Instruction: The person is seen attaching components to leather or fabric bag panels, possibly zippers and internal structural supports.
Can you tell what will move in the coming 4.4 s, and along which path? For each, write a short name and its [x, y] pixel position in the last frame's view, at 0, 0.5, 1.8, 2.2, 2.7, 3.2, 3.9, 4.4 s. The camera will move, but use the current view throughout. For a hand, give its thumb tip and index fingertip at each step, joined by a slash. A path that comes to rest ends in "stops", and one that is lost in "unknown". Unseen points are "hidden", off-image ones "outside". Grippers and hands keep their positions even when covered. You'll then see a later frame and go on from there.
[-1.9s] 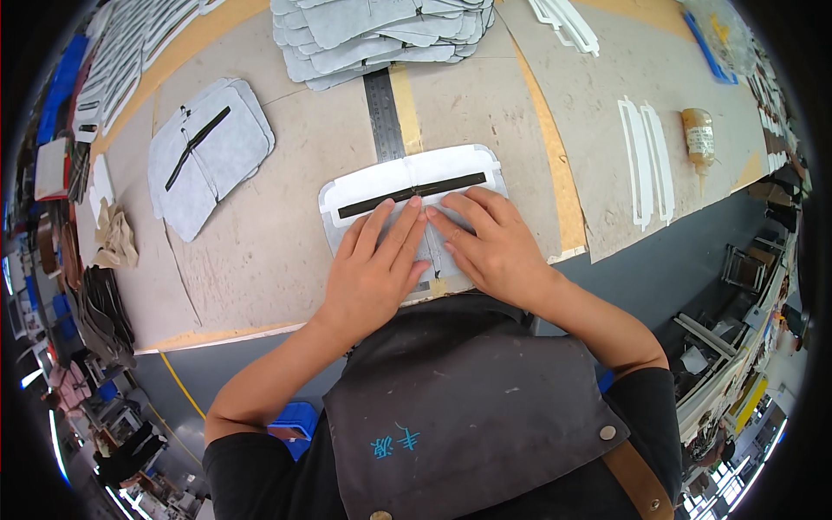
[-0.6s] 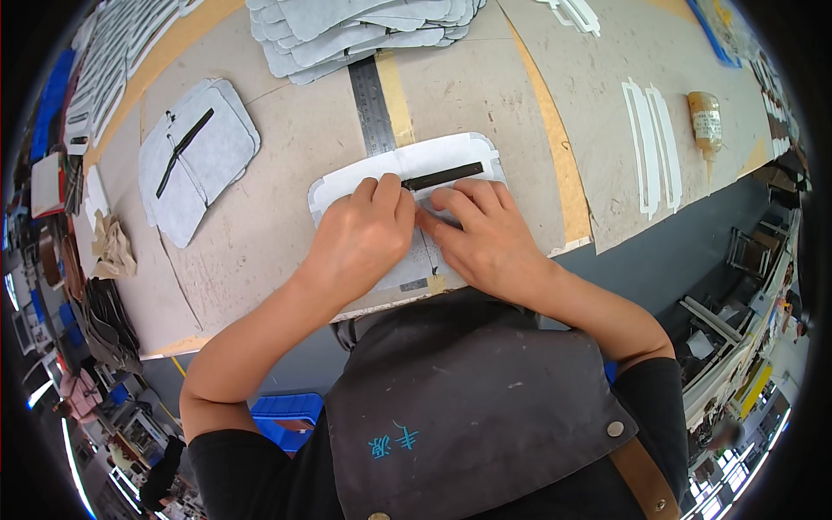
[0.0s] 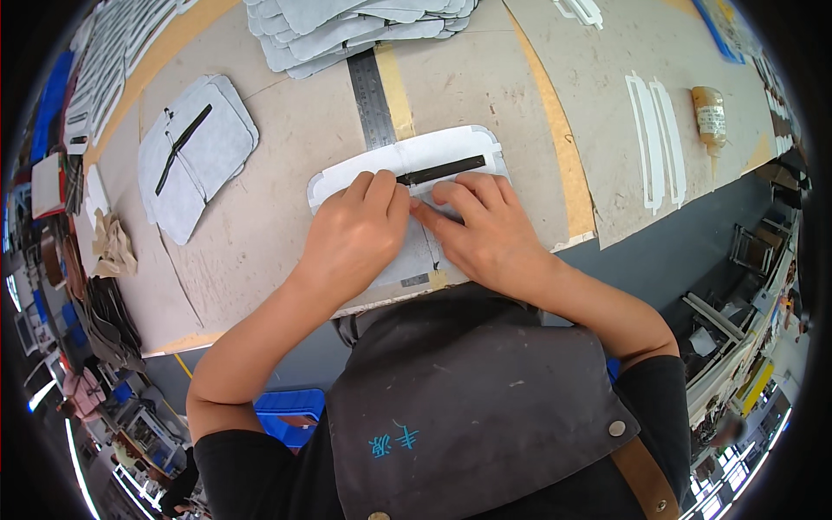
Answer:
left hand: [384, 213]/[390, 201] [387, 215]/[390, 204] [386, 239]/[402, 199] [386, 242]/[402, 196] [365, 267]/[375, 221] [337, 235]/[340, 200] [341, 200]/[330, 150] [340, 197]/[325, 181]
right hand: [447, 230]/[422, 204] [447, 232]/[421, 205] [445, 232]/[421, 203] [449, 235]/[428, 194] [483, 240]/[458, 195] [505, 204]/[492, 164] [501, 161]/[486, 124] [496, 155]/[491, 124]

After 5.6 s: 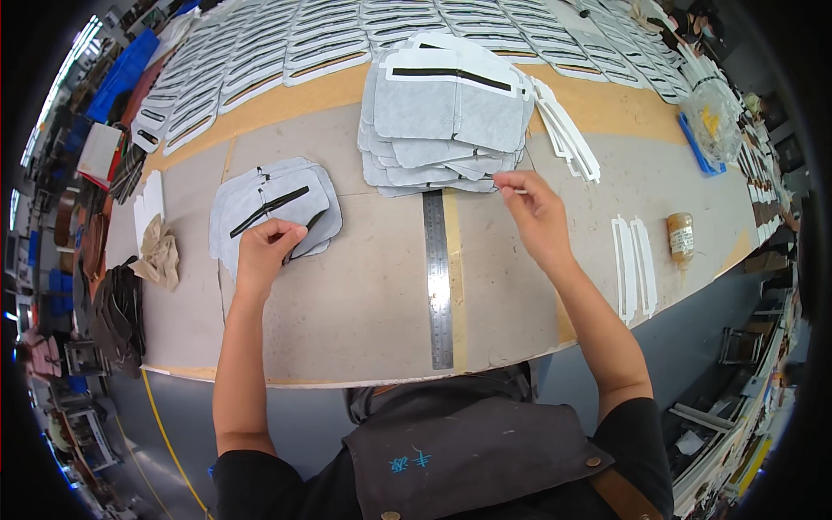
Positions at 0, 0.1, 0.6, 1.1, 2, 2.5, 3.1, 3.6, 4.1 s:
gray zipper panel: [270, 217] [269, 218] [440, 291] [454, 293] [469, 299] [453, 301] stops
left hand: [304, 236]/[300, 236] [303, 233]/[301, 235] [401, 274]/[401, 234] [384, 269]/[380, 282] [392, 288]/[382, 293] [389, 290]/[378, 294] [383, 292]/[363, 296] [442, 335]/[438, 273] [415, 335]/[399, 265]
right hand: [507, 187]/[498, 176] [496, 206]/[483, 200] [487, 260]/[475, 269] [507, 264]/[511, 281] [541, 269]/[531, 263] [453, 324]/[452, 274] unknown

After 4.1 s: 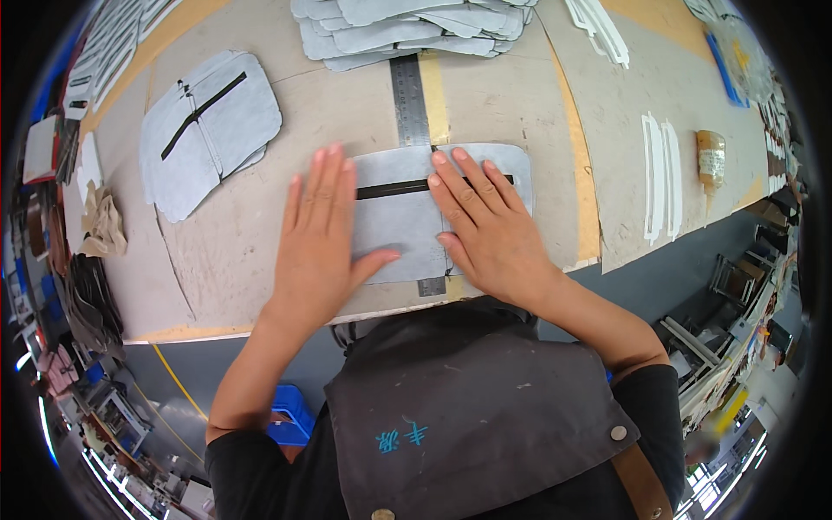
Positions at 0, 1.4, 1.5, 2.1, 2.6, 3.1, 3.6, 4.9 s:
white slotted reinforcement strip: [654, 175] [654, 175] [654, 175] [648, 162] [644, 160] [650, 155] [590, 162] [437, 172]
left hand: [395, 251]/[363, 162] [614, 240]/[636, 218] [633, 244]/[653, 226] [636, 240]/[650, 222] [632, 236]/[647, 221] [651, 212]/[655, 206] [562, 155]/[552, 148] [347, 177]/[333, 184]
right hand: [442, 237]/[435, 179] [660, 245]/[643, 236] [668, 250]/[651, 236] [664, 246]/[646, 228] [644, 228]/[641, 231] [657, 223]/[644, 225] [650, 185]/[643, 151] [516, 163]/[522, 170]

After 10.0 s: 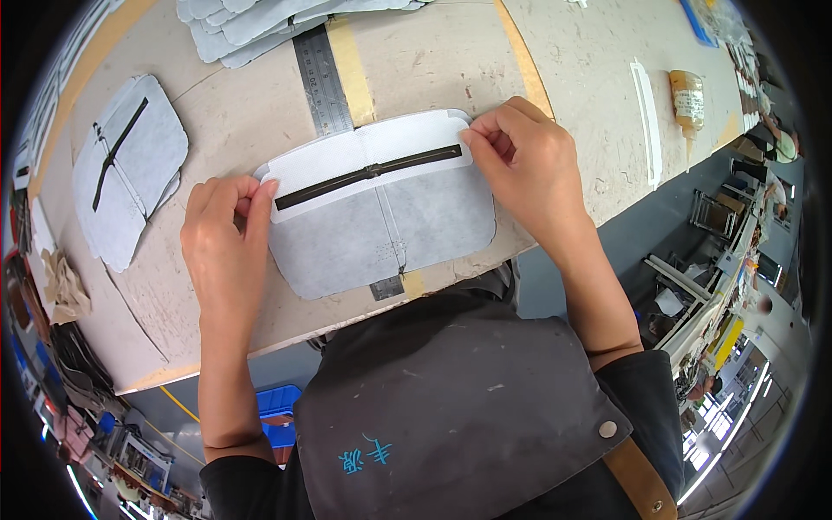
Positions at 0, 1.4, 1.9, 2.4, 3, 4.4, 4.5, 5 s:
left hand: [268, 188]/[254, 196] [269, 188]/[254, 196] [269, 188]/[255, 196] [254, 217]/[242, 203] [269, 242]/[275, 215] [329, 214]/[326, 200] [376, 209]/[377, 189] [399, 191]/[398, 177]
right hand: [471, 136]/[483, 142] [478, 135]/[485, 130] [484, 182]/[473, 149] [490, 180]/[474, 150] [494, 180]/[476, 146] [471, 177]/[467, 157] [464, 182]/[456, 164] [471, 190]/[447, 169]

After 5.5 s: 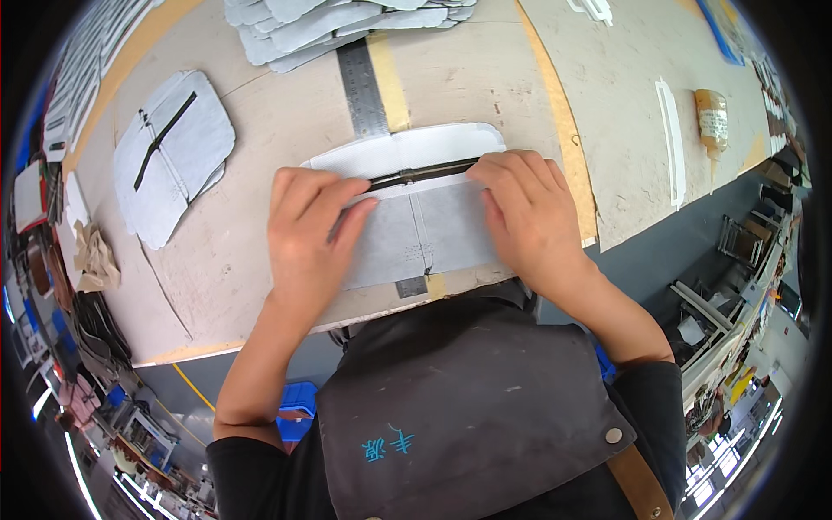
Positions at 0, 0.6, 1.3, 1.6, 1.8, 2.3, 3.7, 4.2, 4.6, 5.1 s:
white slotted reinforcement strip: [403, 159] [403, 160] [403, 156] [400, 159] [402, 160] [399, 160] [415, 164] [408, 164] [424, 162] [438, 155]
left hand: [365, 205]/[362, 186] [338, 217]/[332, 207] [343, 258]/[348, 223] [333, 260]/[332, 225] [331, 258]/[327, 227] [332, 213]/[329, 186] [403, 164]/[397, 148] [405, 148]/[391, 145] [450, 145]/[439, 101] [444, 131]/[444, 89]
right hand: [492, 202]/[475, 173] [459, 217]/[415, 192] [479, 240]/[457, 193] [492, 237]/[496, 173] [492, 240]/[498, 173] [486, 219]/[481, 136] [436, 178]/[431, 136] [447, 188]/[439, 137] [459, 182]/[466, 135] [482, 199]/[472, 170]

